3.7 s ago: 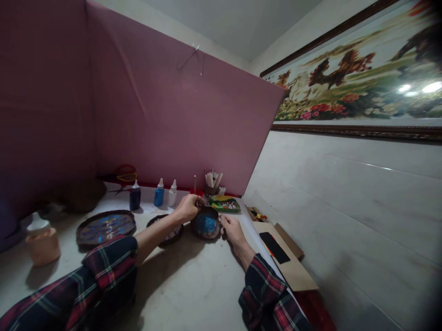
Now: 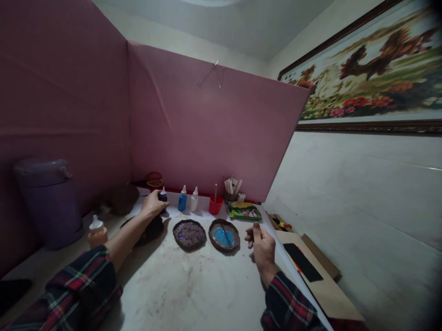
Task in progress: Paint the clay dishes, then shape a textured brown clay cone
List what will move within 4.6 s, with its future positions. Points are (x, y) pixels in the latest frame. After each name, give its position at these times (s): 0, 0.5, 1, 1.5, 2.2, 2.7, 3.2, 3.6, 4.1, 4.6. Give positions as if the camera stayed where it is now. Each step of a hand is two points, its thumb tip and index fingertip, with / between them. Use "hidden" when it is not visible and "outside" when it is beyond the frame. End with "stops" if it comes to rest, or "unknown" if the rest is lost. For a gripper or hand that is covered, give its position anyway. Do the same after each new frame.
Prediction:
white paint bottle: (194, 200) (194, 200) (194, 200) (194, 200) (196, 198) (195, 200) (188, 244) (194, 248) (190, 257) (192, 258)
left hand: (168, 203)/(164, 194) (165, 202)/(163, 195) (163, 194)/(162, 187) (181, 192)/(180, 196) (198, 201)/(196, 196) (195, 206)/(195, 195) (193, 252)/(195, 233) (198, 258)/(199, 244) (193, 269)/(195, 256) (194, 270)/(193, 258)
right hand: (255, 222)/(248, 232) (256, 222)/(248, 232) (255, 222)/(247, 232) (255, 222)/(247, 233) (252, 224)/(244, 234) (246, 227)/(241, 236) (214, 239)/(207, 247) (198, 250)/(200, 245) (196, 262)/(192, 242) (195, 261)/(199, 242)

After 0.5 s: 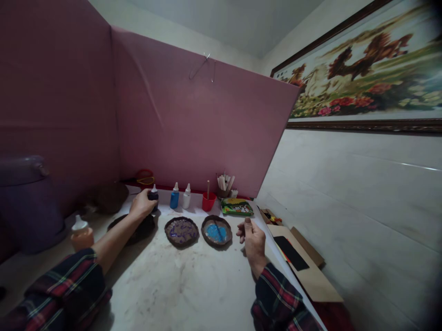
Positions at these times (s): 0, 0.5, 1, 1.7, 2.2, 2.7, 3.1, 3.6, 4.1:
white paint bottle: (186, 197) (186, 197) (186, 197) (189, 195) (186, 197) (179, 240) (186, 245) (181, 254) (184, 254)
left hand: (156, 200)/(154, 193) (154, 192)/(153, 184) (172, 190)/(172, 194) (190, 198)/(188, 193) (187, 204)/(186, 192) (184, 249)/(186, 230) (189, 255)/(190, 241) (183, 266)/(186, 253) (184, 267)/(184, 255)
right hand: (247, 217)/(239, 227) (247, 217)/(239, 227) (246, 218)/(239, 228) (243, 219)/(236, 229) (237, 222)/(232, 232) (205, 235)/(198, 244) (189, 247)/(192, 242) (187, 259)/(183, 239) (186, 258)/(191, 239)

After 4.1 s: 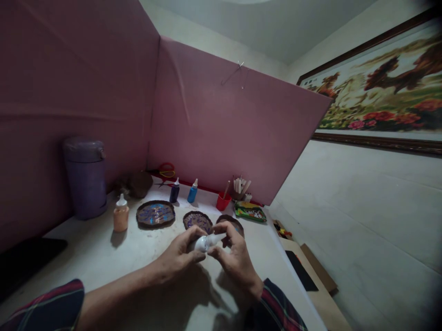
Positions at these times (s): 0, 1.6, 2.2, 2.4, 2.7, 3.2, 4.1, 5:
white paint bottle: (206, 243) (188, 228) stops
thin wooden paintbrush: (227, 191) (240, 184) (255, 191) (251, 194) (256, 195) (254, 197) (245, 202) (246, 201)
left hand: (207, 253)/(206, 243) (192, 234)/(191, 222) stops
right hand: (209, 245)/(212, 230) (239, 179)/(237, 184) (258, 184)/(255, 190) (259, 186)/(255, 191) (262, 189)/(258, 194) (269, 185)/(264, 192) (247, 194)/(243, 201) (251, 190)/(250, 198)

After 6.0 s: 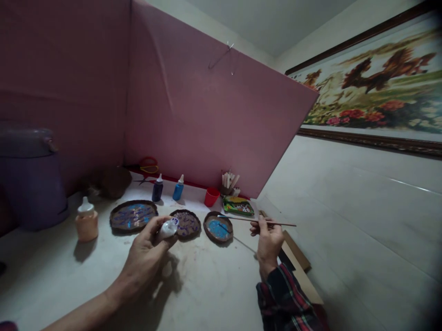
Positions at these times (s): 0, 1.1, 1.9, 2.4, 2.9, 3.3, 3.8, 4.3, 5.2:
thin wooden paintbrush: (257, 221) (253, 223) (252, 223) (251, 222) stops
right hand: (261, 215)/(264, 220) (256, 217)/(259, 222) (256, 217)/(258, 222) (254, 217)/(257, 222) stops

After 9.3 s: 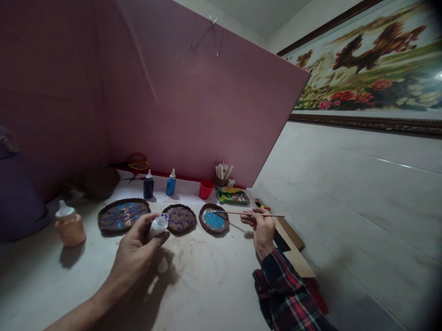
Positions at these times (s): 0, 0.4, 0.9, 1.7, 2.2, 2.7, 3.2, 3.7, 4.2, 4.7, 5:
white paint bottle: (158, 226) (158, 226) (159, 226) (165, 233) (175, 239) (165, 233) stops
thin wooden paintbrush: (249, 213) (249, 214) (249, 213) (235, 220) (235, 231) (237, 217) (253, 212) (251, 215) (250, 216) (251, 215) (255, 216)
left hand: (169, 229)/(163, 216) (169, 229)/(164, 216) (168, 229)/(163, 217) (173, 239)/(174, 222) (172, 247)/(183, 230) (170, 239)/(173, 223) (172, 237)/(171, 221) stops
right hand: (252, 211)/(258, 210) (251, 211)/(257, 210) (251, 211)/(257, 210) (246, 218)/(242, 216) (235, 230)/(230, 228) (250, 214)/(249, 212) (254, 209)/(256, 209) (249, 211)/(253, 211) (247, 212)/(252, 211) (248, 211)/(252, 211) (252, 211)/(257, 210)

